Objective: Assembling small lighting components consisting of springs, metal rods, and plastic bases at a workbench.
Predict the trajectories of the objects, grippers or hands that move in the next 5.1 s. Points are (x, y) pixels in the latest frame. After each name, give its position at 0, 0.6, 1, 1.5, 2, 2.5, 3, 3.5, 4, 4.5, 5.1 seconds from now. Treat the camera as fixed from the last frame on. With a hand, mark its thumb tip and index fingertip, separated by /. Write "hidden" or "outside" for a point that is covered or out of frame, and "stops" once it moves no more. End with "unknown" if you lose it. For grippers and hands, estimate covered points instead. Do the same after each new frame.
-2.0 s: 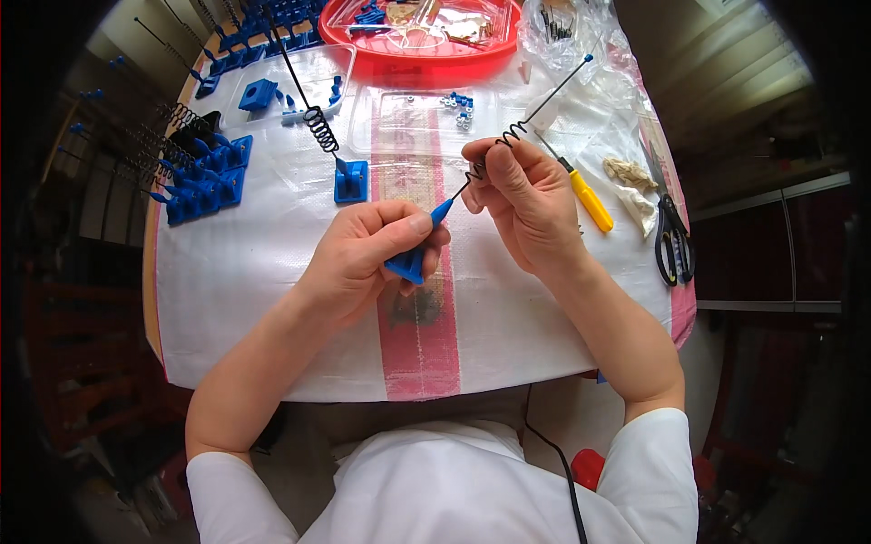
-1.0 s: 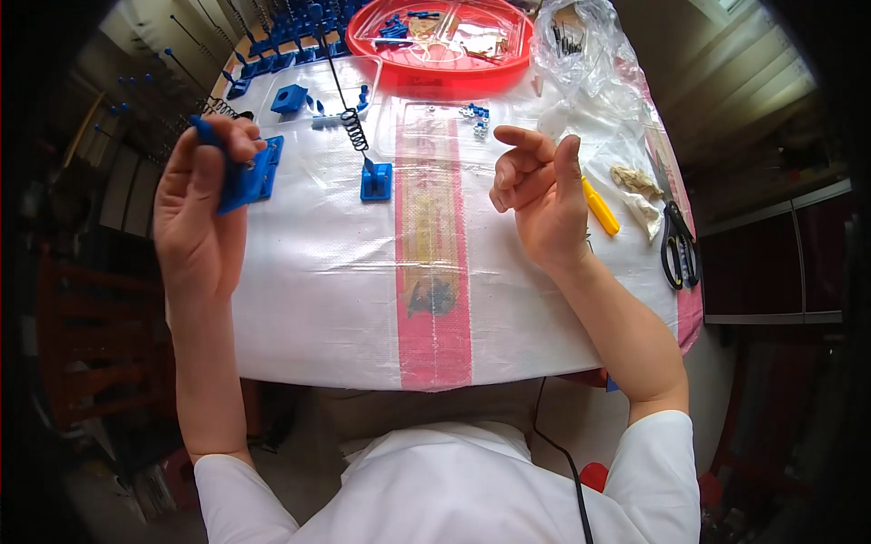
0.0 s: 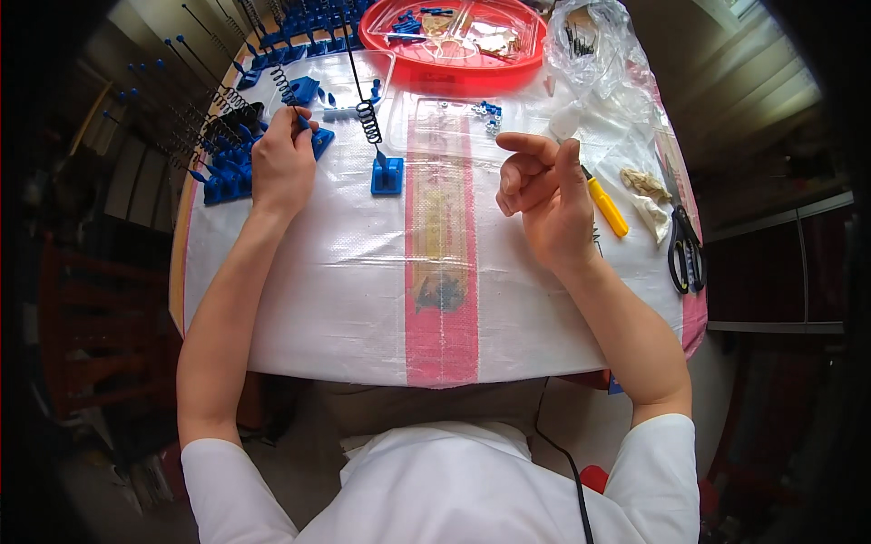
black coiled rod on blue plastic base: (381, 159) (381, 159) (381, 159) (381, 159) (381, 159) (381, 159) (381, 159) (381, 159) (377, 159) (457, 179) (464, 165)
left hand: (304, 128)/(305, 118) (312, 183)/(307, 144) (333, 172)/(319, 140) (341, 169)/(312, 139) (347, 166)/(313, 137) (345, 161)/(311, 128) (344, 169)/(309, 130) (345, 220)/(334, 175) (385, 178)/(388, 160) (460, 200)/(462, 210) (440, 202)/(446, 161)
right hand: (578, 137)/(499, 143) (575, 139)/(496, 148) (572, 140)/(493, 151) (568, 143)/(490, 156) (563, 144)/(489, 159) (558, 147)/(486, 159) (557, 149)/(484, 160) (552, 148)/(484, 162) (537, 146)/(485, 163) (526, 143)/(486, 149) (538, 138)/(511, 139)

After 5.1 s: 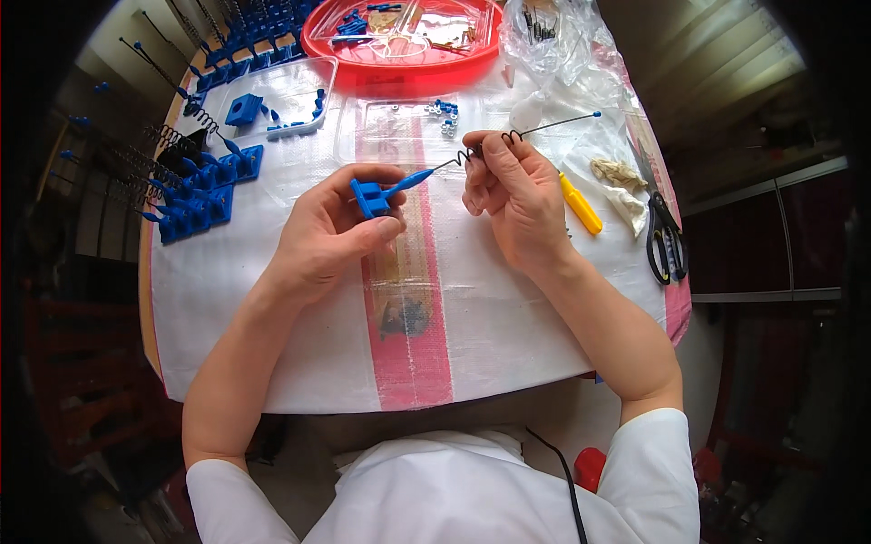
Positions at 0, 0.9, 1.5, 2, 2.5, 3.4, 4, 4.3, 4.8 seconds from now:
black coiled rod on blue plastic base: (416, 178) (427, 195) (430, 195) (422, 204) (421, 205) (419, 208) (414, 198) (418, 201) (417, 206)
left hand: (393, 222)/(398, 174) (406, 227)/(414, 195) (414, 245)/(412, 190) (404, 220)/(408, 202) (408, 221)/(404, 217) (407, 221)/(399, 214) (399, 215)/(392, 205) (410, 226)/(408, 205) (398, 211)/(410, 216)
right hand: (497, 139)/(467, 143) (443, 197)/(431, 185) (444, 197)/(434, 183) (434, 210)/(418, 192) (429, 209)/(416, 193) (425, 213)/(415, 200) (430, 203)/(416, 189) stops

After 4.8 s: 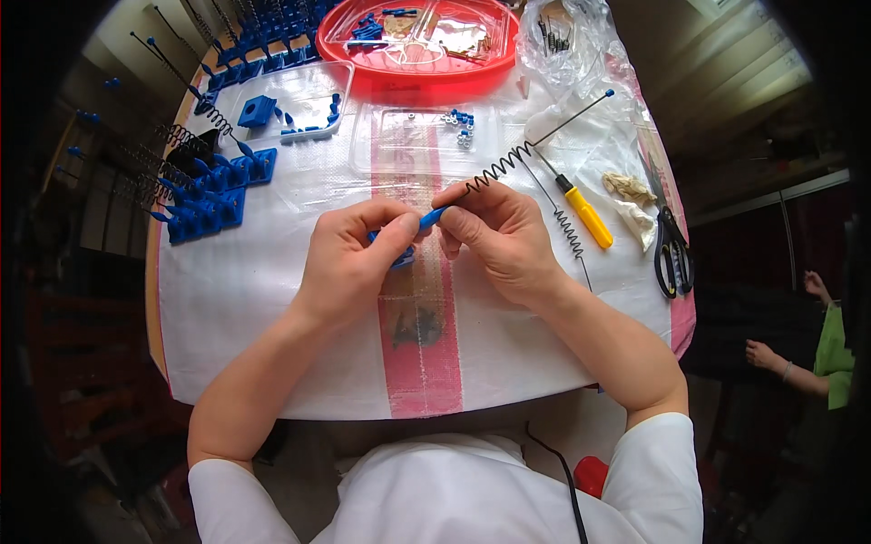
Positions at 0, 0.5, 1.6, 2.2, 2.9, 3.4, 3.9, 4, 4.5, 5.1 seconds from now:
black coiled rod on blue plastic base: (431, 218) (435, 223) (433, 221) (432, 220) (433, 224) (434, 225) (428, 223) (430, 228) (333, 146) (243, 189)
left hand: (413, 223)/(424, 227) (422, 236)/(439, 240) (424, 235)/(436, 236) (427, 232)/(435, 235) (427, 237)/(440, 235) (430, 239)/(441, 240) (419, 238)/(422, 241) (422, 243)/(424, 243) (328, 167)/(345, 152) (245, 196)/(247, 187)
right hand: (446, 215)/(434, 201) (447, 219)/(427, 212) (449, 214)/(435, 210) (445, 218)/(428, 213) (443, 224)/(429, 215) (445, 225)/(429, 216) (581, 119)/(551, 106) (589, 116)/(566, 111) (595, 119)/(549, 108) (552, 130)/(511, 130)

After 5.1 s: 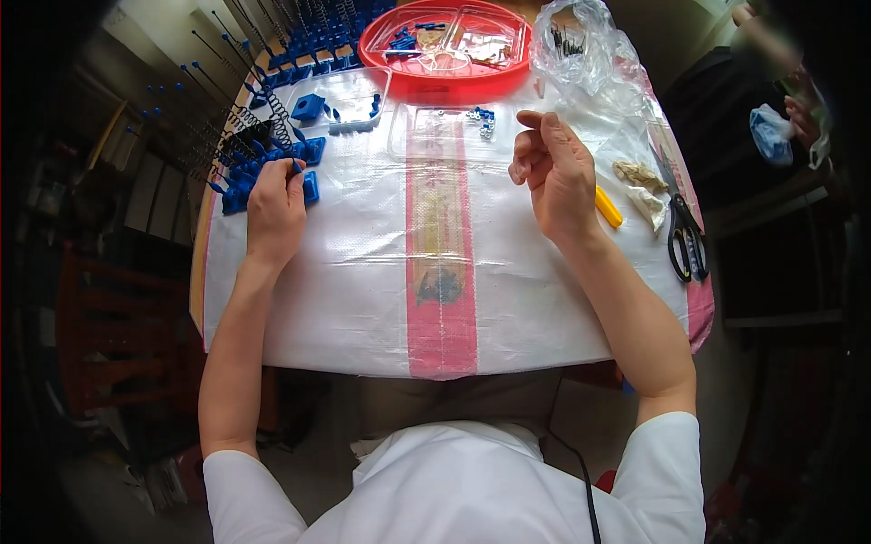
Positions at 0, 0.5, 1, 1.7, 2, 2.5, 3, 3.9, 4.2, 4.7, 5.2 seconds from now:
left hand: (297, 173)/(299, 166) (295, 175)/(290, 166) (336, 209)/(315, 181) (346, 227)/(332, 204) (455, 279)/(425, 281) (471, 299)/(456, 289) (469, 319)/(447, 305) (474, 348)/(453, 328) stops
right hand: (554, 115)/(521, 118) (542, 120)/(513, 125) (539, 123)/(510, 127) (522, 134)/(502, 144) (449, 278)/(488, 252) (439, 299)/(488, 272) (433, 316)/(475, 287) (437, 308)/(483, 288) (437, 303)/(477, 288) stops

